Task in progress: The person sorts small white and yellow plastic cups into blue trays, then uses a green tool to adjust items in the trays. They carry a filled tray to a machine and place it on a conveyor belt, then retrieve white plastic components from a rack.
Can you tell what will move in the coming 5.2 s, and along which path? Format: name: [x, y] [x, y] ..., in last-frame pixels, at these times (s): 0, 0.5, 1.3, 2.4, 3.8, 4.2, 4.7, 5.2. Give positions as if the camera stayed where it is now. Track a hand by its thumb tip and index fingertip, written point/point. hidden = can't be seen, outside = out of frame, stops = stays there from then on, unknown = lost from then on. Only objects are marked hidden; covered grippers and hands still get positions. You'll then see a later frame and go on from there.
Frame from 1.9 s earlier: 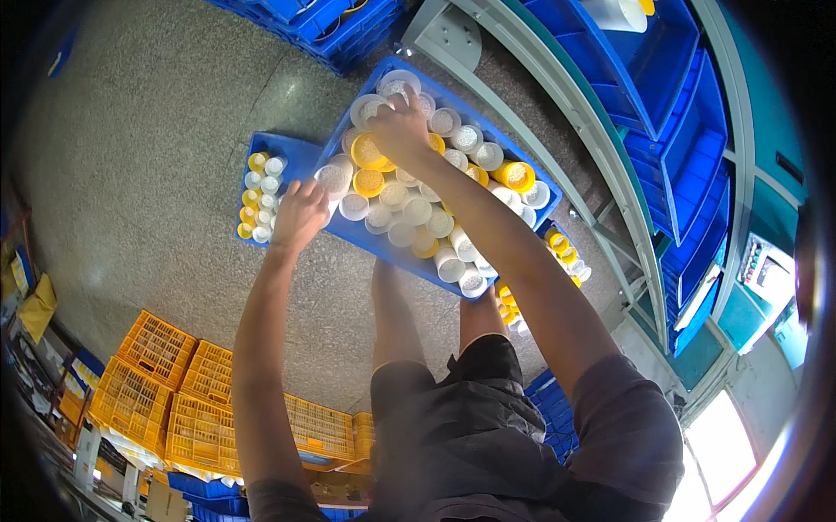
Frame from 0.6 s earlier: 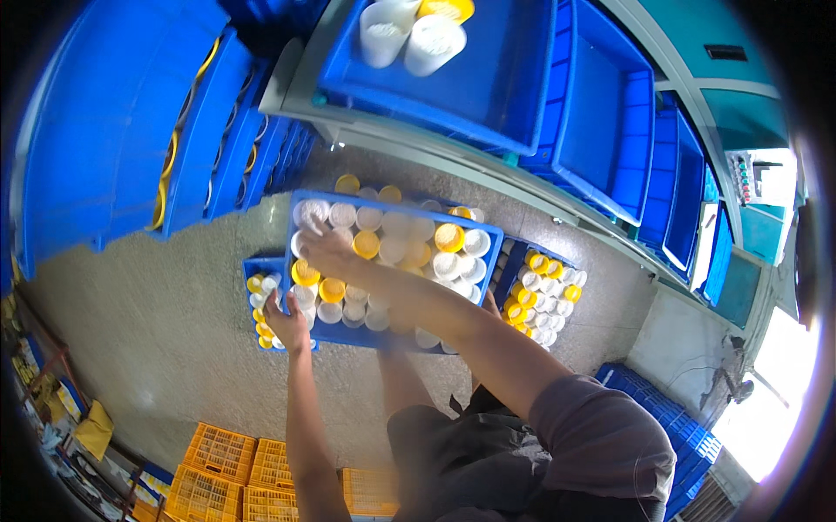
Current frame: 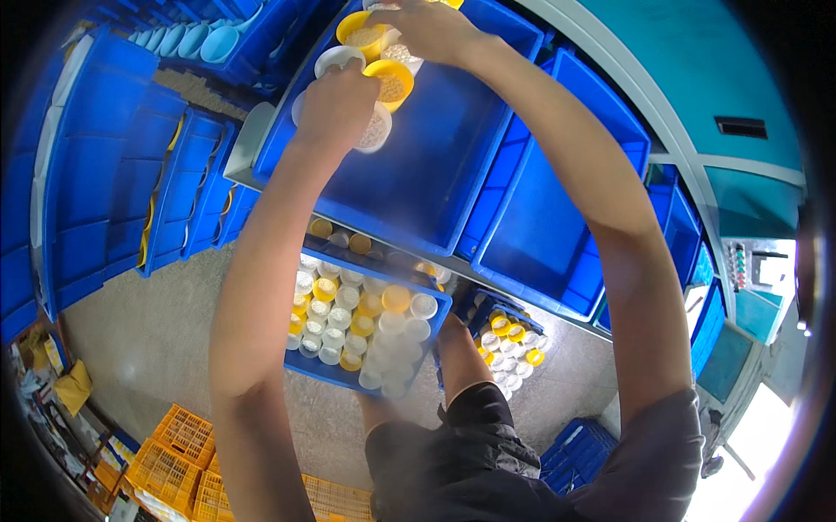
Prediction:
pair of yellow cups: hidden hidden [424, 29] hidden [433, 8] [456, 7] [373, 308] [346, 250]
bunch of white cups with one yellow cup: [355, 98] [341, 141] [289, 342] stops
bunch of yellow and white cups: [381, 35] [426, 70] [307, 307] stops
left hand: [359, 101]/[367, 85] [349, 121]/[354, 105] [300, 349]/[302, 338] [339, 371]/[328, 365] [339, 349]/[322, 355] [338, 357]/[317, 366] [339, 377]/[330, 368] [334, 429]/[327, 425]
right hand: [395, 31]/[372, 17] [467, 47]/[452, 40] [315, 304]/[312, 302] [385, 272]/[381, 260] [436, 1]/outside outside [391, 312]/[397, 304] [344, 255]/[353, 257]

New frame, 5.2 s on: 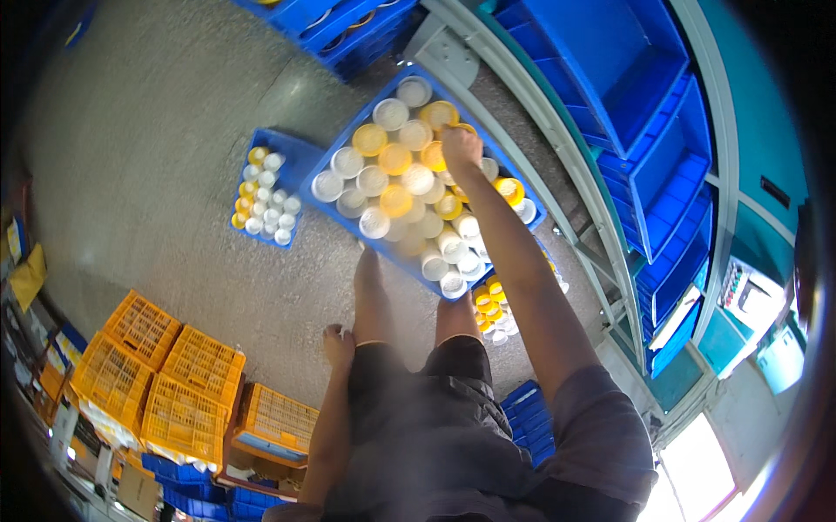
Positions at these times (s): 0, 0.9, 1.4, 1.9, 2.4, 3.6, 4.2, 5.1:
empty blue plastic tray: [601, 63] [619, 43] [394, 343] [350, 480] [381, 496] outside outside [372, 521]
empty blue plastic tray: [664, 170] [655, 157] [652, 193] [314, 469] outside outside stops
pair of yellow cups: [448, 127] [470, 141] hidden hidden hidden hidden hidden hidden
left hand: [347, 331]/[338, 324] [600, 63]/[567, 64] [374, 379]/[379, 384] [396, 477]/[393, 473] [413, 490]/[412, 486] outside outside [388, 520]/[385, 519]
right hand: [441, 131]/[447, 137] [613, 211]/[621, 203] [614, 231]/[634, 215] [348, 471]/[334, 436] outside outside [396, 512]/[396, 512] [398, 505]/[396, 504]

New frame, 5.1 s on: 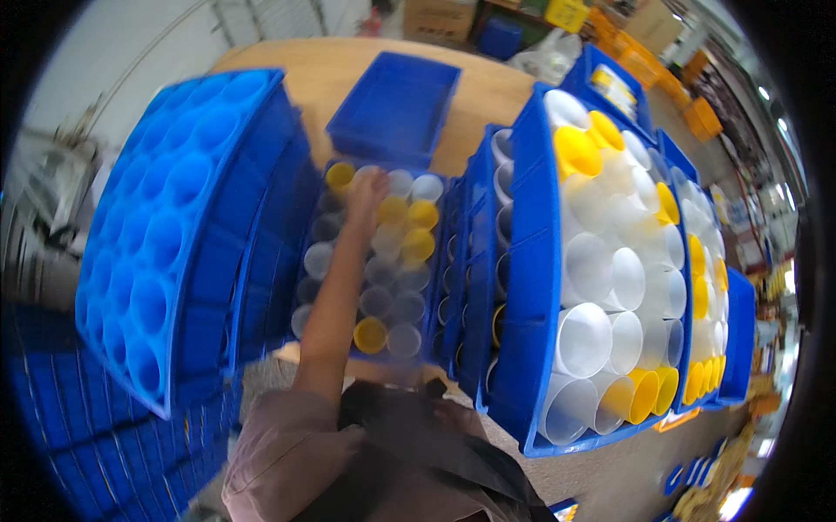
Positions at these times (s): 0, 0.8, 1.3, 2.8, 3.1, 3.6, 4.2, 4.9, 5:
blue tray of white and yellow cups: [372, 261] [344, 381] [319, 463] [343, 511] [346, 512] [354, 516] [350, 519] outside outside
green air blow gun: hidden [167, 315] [167, 315] outside outside outside outside outside outside
left hand: [370, 178]/[379, 179] [335, 409]/[345, 403] [320, 508]/[320, 501] outside outside outside outside outside outside/[425, 520]
right hand: [437, 416]/[435, 405] [395, 385]/[388, 371] [299, 388]/[301, 364] [320, 519]/[308, 509] [301, 510]/[290, 497] [277, 509]/[269, 494] outside [316, 513]/[302, 501] [304, 508]/[291, 496]

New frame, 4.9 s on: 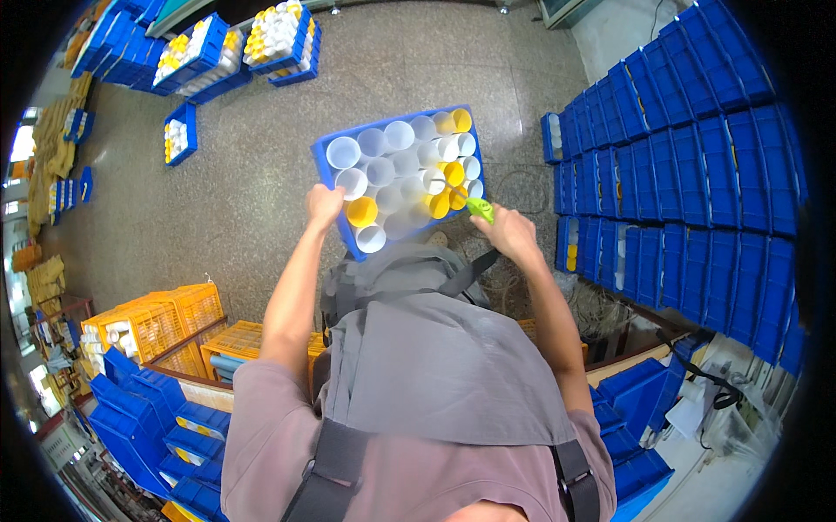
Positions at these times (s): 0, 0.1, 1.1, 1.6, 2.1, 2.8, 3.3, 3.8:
blue tray of white and yellow cups: [401, 179] [398, 179] [349, 169] [286, 133] [229, 123] [168, 89] [187, 4] outside
green air blow gun: [479, 209] [496, 201] [447, 197] [309, 115] [246, 56] [246, 3] [243, 12] [237, 35]
left hand: [341, 189]/[332, 196] [335, 194]/[325, 203] [297, 205]/[294, 215] [265, 167]/[265, 177] [218, 166]/[219, 178] [155, 156]/[159, 160] [176, 38]/[180, 42] outside
right hand: [474, 219]/[492, 218] [489, 209]/[505, 212] [447, 212]/[466, 222] [345, 149]/[368, 144] [287, 80]/[302, 67] [267, 22]/[283, 21] [258, 31]/[273, 35] [248, 59]/[262, 60]

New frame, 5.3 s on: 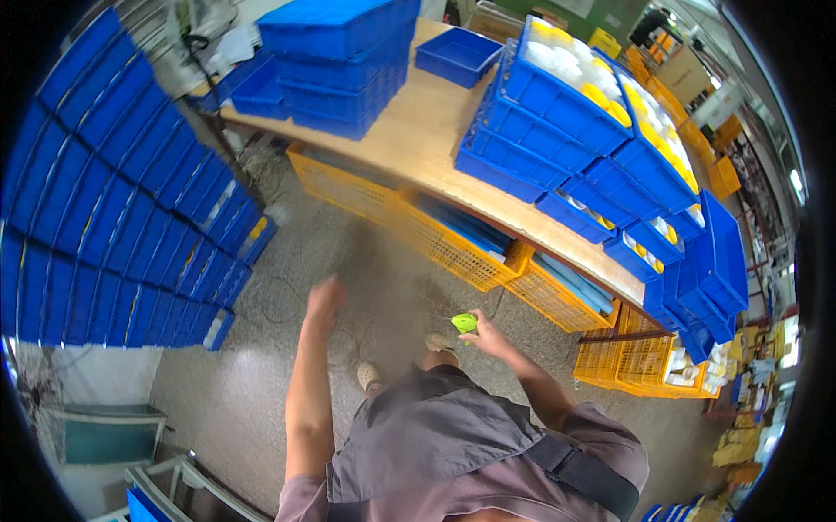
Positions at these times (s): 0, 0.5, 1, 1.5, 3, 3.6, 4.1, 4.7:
blue tray of white and yellow cups: [568, 81] [558, 86] [563, 82] [429, 261] [449, 449] [463, 453] [471, 460] [486, 483]
green air blow gun: [464, 322] [490, 322] [487, 306] [484, 291] [363, 437] [438, 460] [466, 468] [480, 475]
left hand: [333, 283]/[340, 285] [570, 83]/[540, 95] [548, 86]/[528, 92] [423, 357]/[431, 351] [506, 455]/[512, 449] [494, 458]/[510, 475] [501, 465]/[518, 475] [519, 484]/[524, 476]
right hand: [460, 339]/[469, 315] [491, 332]/[490, 325] [509, 316]/[509, 313] [485, 288]/[487, 286] [378, 437]/[360, 417] [451, 457]/[426, 445] [478, 465]/[451, 462] [488, 472]/[463, 469]

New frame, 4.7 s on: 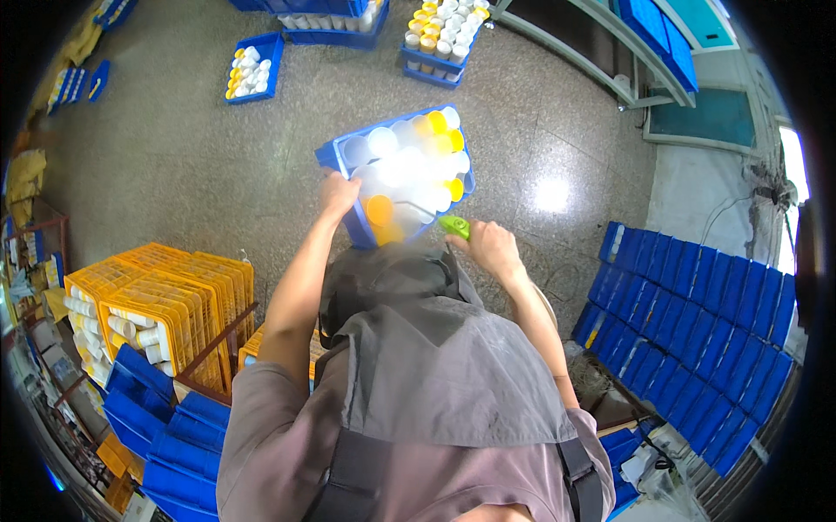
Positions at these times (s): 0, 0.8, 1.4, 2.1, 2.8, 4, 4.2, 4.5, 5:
blue tray of white and yellow cups: [398, 174] [361, 144] [301, 134] [235, 66] [203, 4] outside stops
green air blow gun: [455, 227] [495, 168] [393, 164] [303, 27] outside outside outside outside outside
left hand: [356, 179]/[344, 185] [298, 178]/[296, 186] [264, 181]/[265, 189] [205, 116]/[201, 127] [159, 58]/[160, 64] outside [279, 27]/[275, 30] [288, 18]/[286, 26] [294, 25]/[292, 35]
right hand: [451, 238]/[479, 236] [486, 173]/[508, 191] [390, 171]/[419, 172] [295, 30]/[317, 25] outside outside outside outside outside

